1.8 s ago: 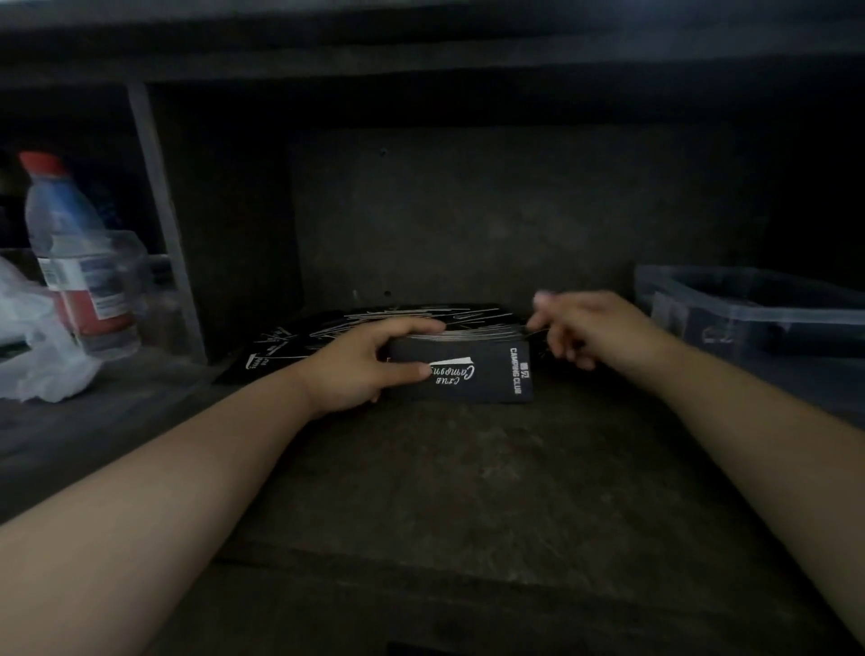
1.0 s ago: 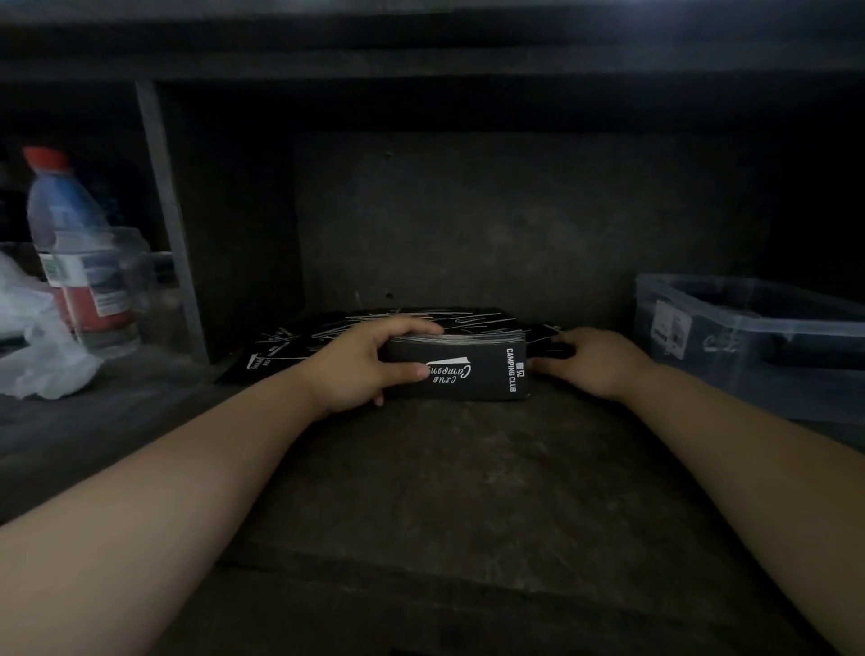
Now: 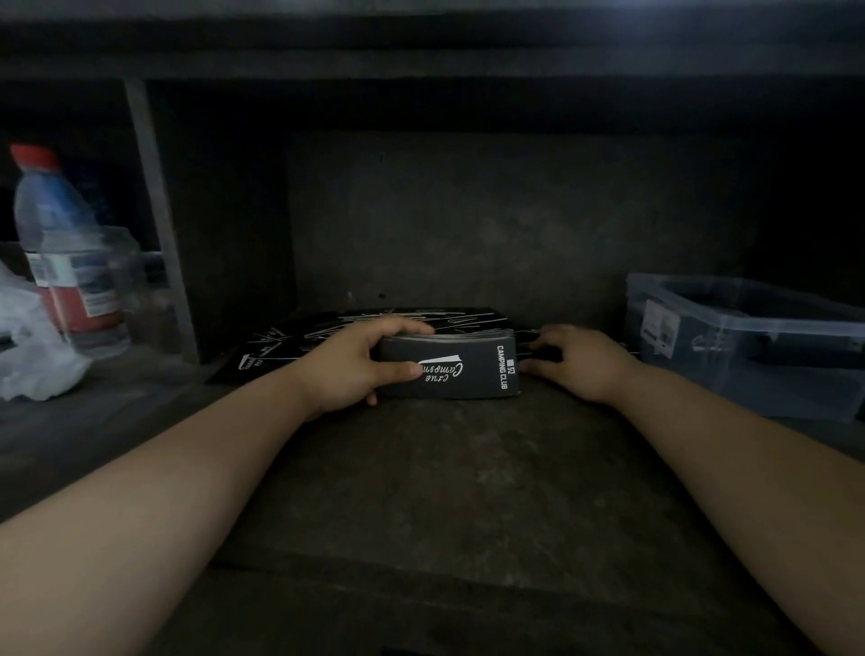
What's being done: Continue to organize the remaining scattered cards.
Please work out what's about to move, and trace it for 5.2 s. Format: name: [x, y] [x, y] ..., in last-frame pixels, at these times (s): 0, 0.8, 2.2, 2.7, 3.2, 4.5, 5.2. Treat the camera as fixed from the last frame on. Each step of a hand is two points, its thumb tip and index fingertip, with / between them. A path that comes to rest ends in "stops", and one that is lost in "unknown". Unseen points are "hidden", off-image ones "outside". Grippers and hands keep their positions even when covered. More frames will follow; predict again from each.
stack of black cards: [447, 367] [447, 365] [437, 368] [433, 386] [404, 374] [422, 360] [417, 367]
pair of black cards: hidden hidden [516, 303] [500, 325] [497, 362] [502, 371] [490, 367]
left hand: [422, 366]/[435, 332] [421, 366]/[434, 331] [410, 360]/[429, 331] [405, 349]/[429, 330] [416, 342]/[430, 331] [422, 368]/[431, 333] [417, 318]/[430, 331]
right hand: [517, 365]/[527, 352] [546, 347]/[528, 339] [544, 282]/[542, 275] [530, 339]/[519, 319] [531, 342]/[534, 351] [542, 349]/[538, 366] [532, 352]/[542, 350]

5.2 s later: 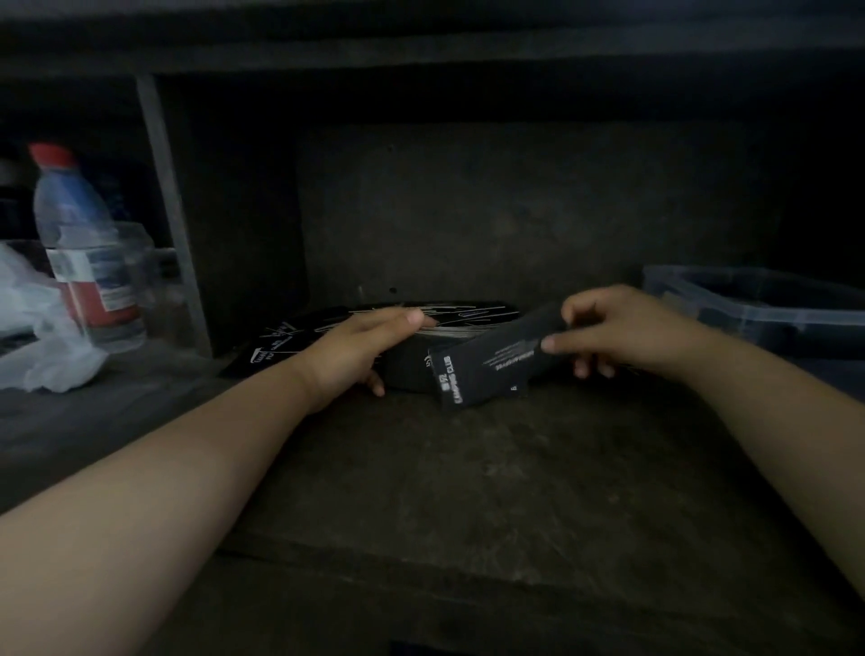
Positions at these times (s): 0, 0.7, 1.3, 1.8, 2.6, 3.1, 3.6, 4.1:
stack of black cards: [426, 360] [481, 364] [477, 362] [477, 361] [478, 360] [477, 361] [481, 381] [469, 365]
black printed card: hidden hidden hidden hidden [390, 304] [394, 270] [477, 347] hidden
left hand: [426, 310]/[440, 323] [447, 369]/[461, 314] [389, 351]/[359, 329] [382, 366]/[372, 330] [370, 328]/[370, 304] [369, 298]/[377, 278] [430, 371]/[454, 344] [445, 396]/[438, 292]
right hand: [544, 345]/[554, 342] [499, 368]/[511, 305] [514, 371]/[510, 340] [514, 372]/[510, 342] [517, 375]/[511, 343] [519, 371]/[512, 325] [533, 323]/[515, 331] [510, 385]/[500, 328]

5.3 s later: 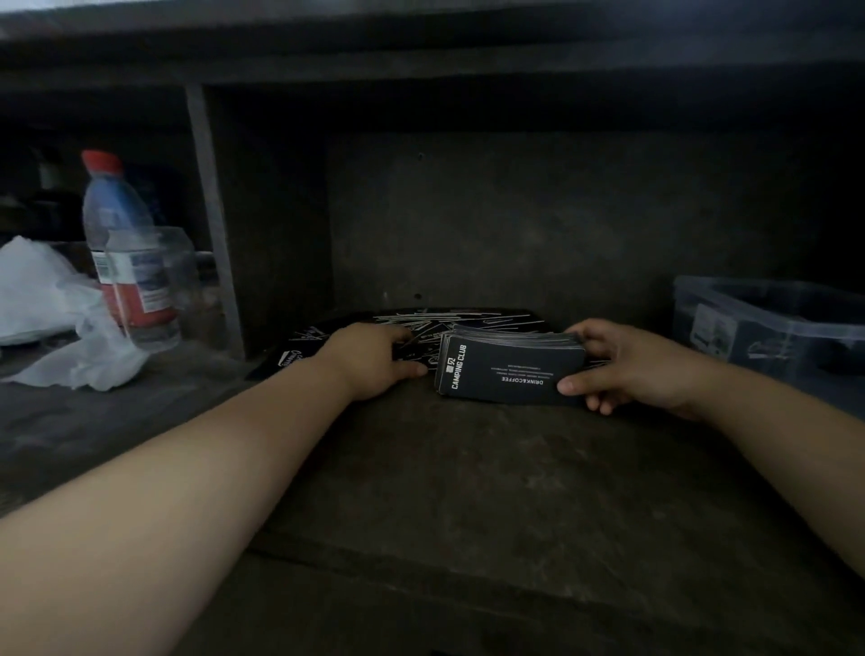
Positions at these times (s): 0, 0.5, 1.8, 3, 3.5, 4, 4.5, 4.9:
stack of black cards: [511, 368] [509, 367] [506, 371] [506, 375] [503, 384] [502, 374] stops
few black logo cards: hidden [391, 345] [485, 276] [504, 339] [504, 334] [512, 331] stops
left hand: [427, 366]/[412, 333] [400, 323]/[401, 321] [448, 306]/[451, 276] [466, 327]/[473, 301] [468, 323]/[466, 319] [474, 373]/[475, 337] [481, 380]/[485, 308] [473, 377]/[485, 332]
right hand: [560, 389]/[549, 345] [556, 386]/[546, 346] [559, 388]/[549, 340] [552, 376]/[544, 349] [553, 377]/[544, 345] [557, 377]/[544, 349] [559, 375]/[545, 331] [565, 357]/[587, 348]

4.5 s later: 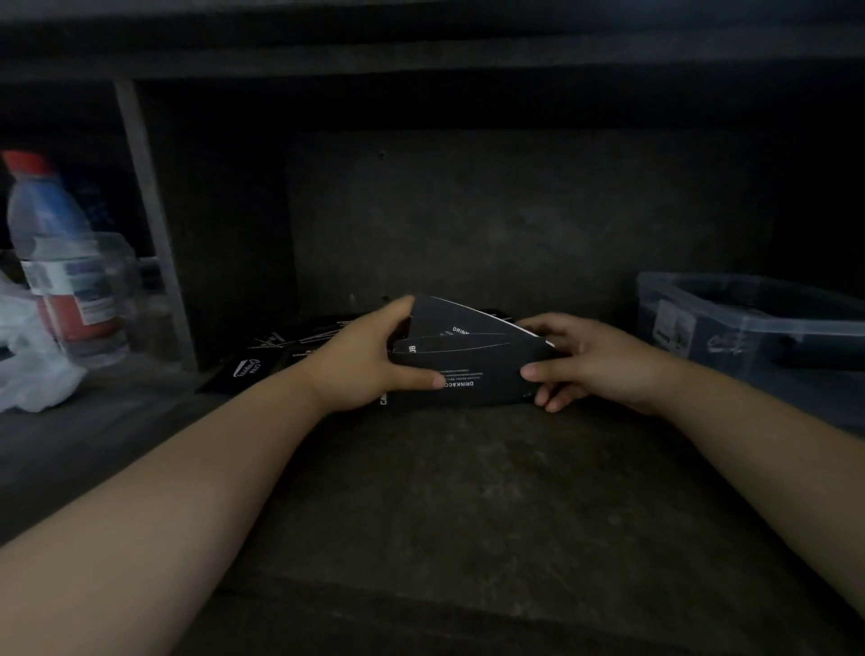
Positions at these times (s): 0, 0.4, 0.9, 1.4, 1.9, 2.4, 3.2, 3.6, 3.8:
few black logo cards: [466, 327] [473, 327] [500, 291] [536, 387] [490, 373] [548, 373] [562, 330] [518, 361] [497, 380]
left hand: [442, 385]/[447, 311] [435, 382]/[448, 334] [439, 378]/[454, 339] [433, 373]/[450, 338] [434, 353]/[451, 339] [427, 367]/[460, 339] [427, 361]/[458, 341] [446, 341]/[458, 343] [445, 362]/[455, 340]
right hand: [523, 376]/[509, 331] [528, 358]/[551, 348] [569, 269]/[569, 277] [551, 341]/[540, 304] [530, 359]/[544, 340] [554, 299]/[561, 304] [566, 262]/[561, 257] [554, 396]/[570, 388] [540, 377]/[535, 349]

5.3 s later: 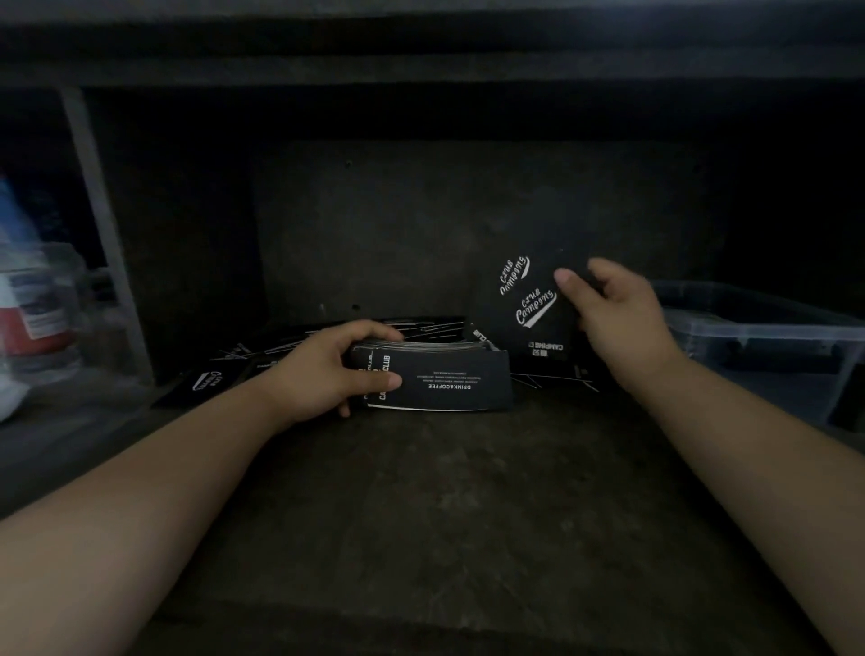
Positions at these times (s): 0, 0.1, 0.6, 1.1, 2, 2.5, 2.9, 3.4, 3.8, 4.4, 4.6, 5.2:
stack of black cards: [435, 377] [435, 377] [435, 377] [437, 377] [435, 378] [433, 376] [416, 377] [426, 374] [436, 383] [432, 379] stops
fanned bunch of black cards: [531, 284] [531, 279] [539, 299] [542, 318] [532, 305] [544, 261] [479, 342] [457, 370] hidden hidden hidden hidden
black printed card: hidden hidden hidden hidden hidden hidden hidden hidden hidden [534, 364] [541, 366] [551, 350]
left hand: [399, 378]/[404, 339] [400, 378]/[405, 339] [401, 378]/[407, 338] [400, 377]/[405, 338] [401, 377]/[406, 339] [397, 377]/[403, 340] [417, 379]/[405, 344] [409, 375]/[402, 342] [409, 386]/[406, 344] [405, 383]/[404, 344] stops
right hand: [554, 272]/[548, 281] [545, 281]/[541, 275] [523, 327]/[521, 307] [536, 333]/[527, 317] [538, 303]/[538, 301] [561, 273]/[573, 282] [480, 365]/[509, 379] [506, 368]/[520, 366] [521, 361]/[531, 334] [532, 386]/[540, 342] [536, 388]/[552, 349] [549, 328]/[552, 323]

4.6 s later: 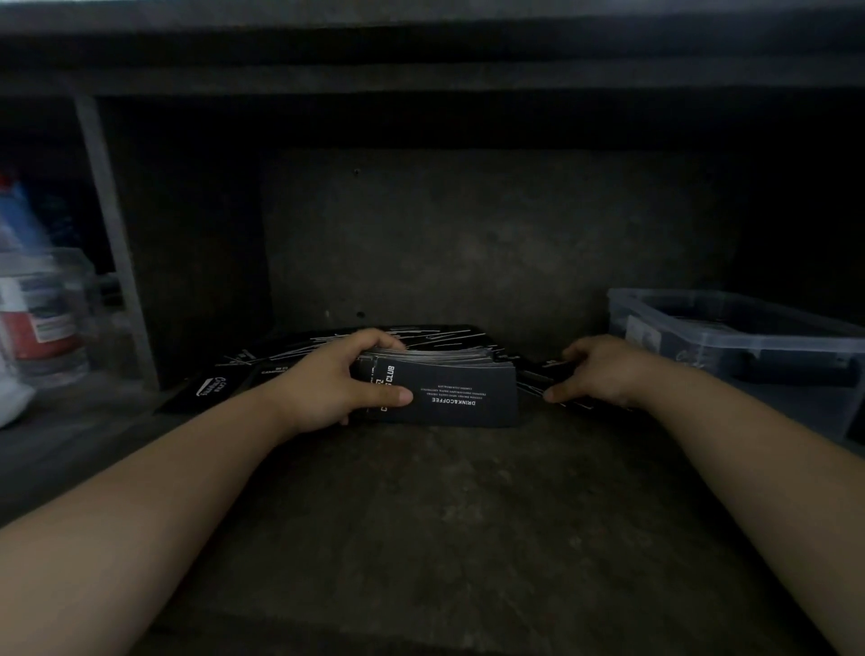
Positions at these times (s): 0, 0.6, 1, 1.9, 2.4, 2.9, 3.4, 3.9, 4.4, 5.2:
stack of black cards: [438, 388] [434, 387] [433, 384] [432, 386] [437, 381] [432, 386] [431, 386] [432, 386] [419, 385] [423, 384]
black printed card: [547, 376] [558, 359] [540, 299] [528, 305] [451, 404] hidden hidden hidden hidden hidden
few black text cards: hidden hidden hidden hidden hidden [570, 388] [582, 399] [574, 370] [546, 415] [538, 321]
left hand: [410, 392]/[409, 352] [407, 391]/[406, 352] [406, 385]/[400, 353] [406, 385]/[405, 350] [418, 370]/[411, 350] [406, 367]/[404, 348] [404, 367]/[404, 352] [405, 367]/[405, 352] [391, 367]/[393, 347] [393, 365]/[395, 349]
right hand: [543, 398]/[558, 358] [556, 337]/[559, 333] [550, 307]/[537, 289] [545, 299]/[546, 280] [499, 402]/[545, 429] [537, 400]/[562, 353] [560, 394]/[593, 367] [558, 349]/[585, 353] [497, 407]/[529, 385] [536, 325]/[542, 327]

